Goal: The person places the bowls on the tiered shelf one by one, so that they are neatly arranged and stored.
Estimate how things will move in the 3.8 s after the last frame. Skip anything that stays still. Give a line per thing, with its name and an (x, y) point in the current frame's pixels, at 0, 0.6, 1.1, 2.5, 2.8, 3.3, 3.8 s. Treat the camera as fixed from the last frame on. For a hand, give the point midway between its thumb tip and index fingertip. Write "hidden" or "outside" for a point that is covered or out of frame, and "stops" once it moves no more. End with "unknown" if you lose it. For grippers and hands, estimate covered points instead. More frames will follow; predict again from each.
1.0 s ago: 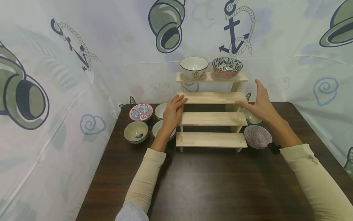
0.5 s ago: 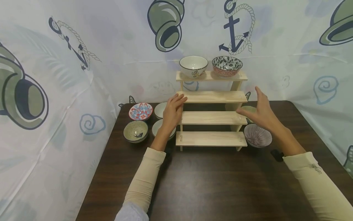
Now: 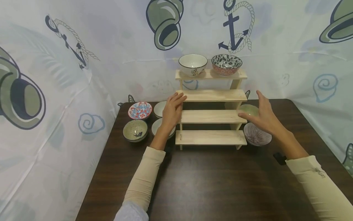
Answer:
purple striped bowl: (257, 135) (257, 135) (257, 135) (255, 133) (255, 132) (259, 127) (263, 120)
right hand: (244, 101) (248, 110) (252, 118) (248, 131) (249, 131) (252, 126) (256, 118)

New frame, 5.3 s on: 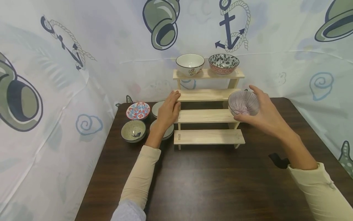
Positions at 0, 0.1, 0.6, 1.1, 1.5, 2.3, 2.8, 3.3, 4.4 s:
purple striped bowl: (244, 104) (242, 103) (229, 101) (218, 100) (210, 96) (202, 90) (197, 90) (194, 90) (190, 87)
right hand: (237, 100) (235, 100) (222, 99) (211, 96) (203, 94) (194, 87) (189, 87) (187, 88) (183, 85)

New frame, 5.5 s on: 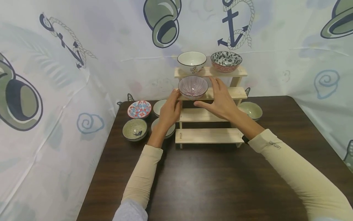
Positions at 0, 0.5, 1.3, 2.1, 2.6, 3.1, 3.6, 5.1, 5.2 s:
right hand: (198, 89) (205, 92) (228, 90) (239, 93) (246, 96) (247, 99) (244, 105) (242, 108) (243, 108)

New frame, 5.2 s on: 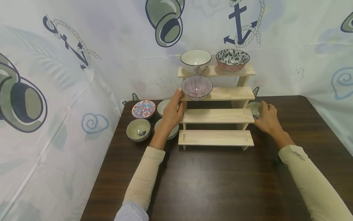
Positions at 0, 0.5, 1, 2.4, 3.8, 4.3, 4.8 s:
olive green bowl with blue motif: (256, 111) (259, 113) (264, 117) (277, 133) (277, 129) (269, 122) (263, 113)
right hand: (251, 108) (254, 110) (258, 113) (271, 128) (270, 125) (261, 116) (255, 108)

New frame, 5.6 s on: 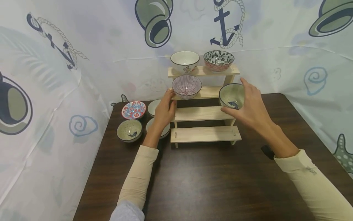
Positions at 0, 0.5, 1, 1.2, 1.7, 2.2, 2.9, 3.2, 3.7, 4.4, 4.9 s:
olive green bowl with blue motif: (234, 97) (229, 91) (225, 87) (223, 87) (218, 85) (218, 84) (218, 84) (220, 85) stops
right hand: (227, 93) (222, 88) (217, 84) (216, 83) (211, 82) (211, 80) (211, 82) (217, 86) (222, 92) (228, 99) (227, 106)

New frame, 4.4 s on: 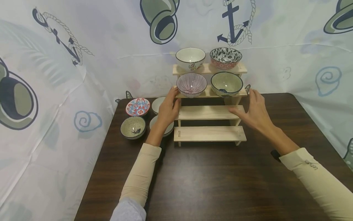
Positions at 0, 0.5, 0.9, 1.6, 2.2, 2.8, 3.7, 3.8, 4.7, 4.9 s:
right hand: (235, 99) (233, 106) (231, 108) (233, 109) (234, 112) stops

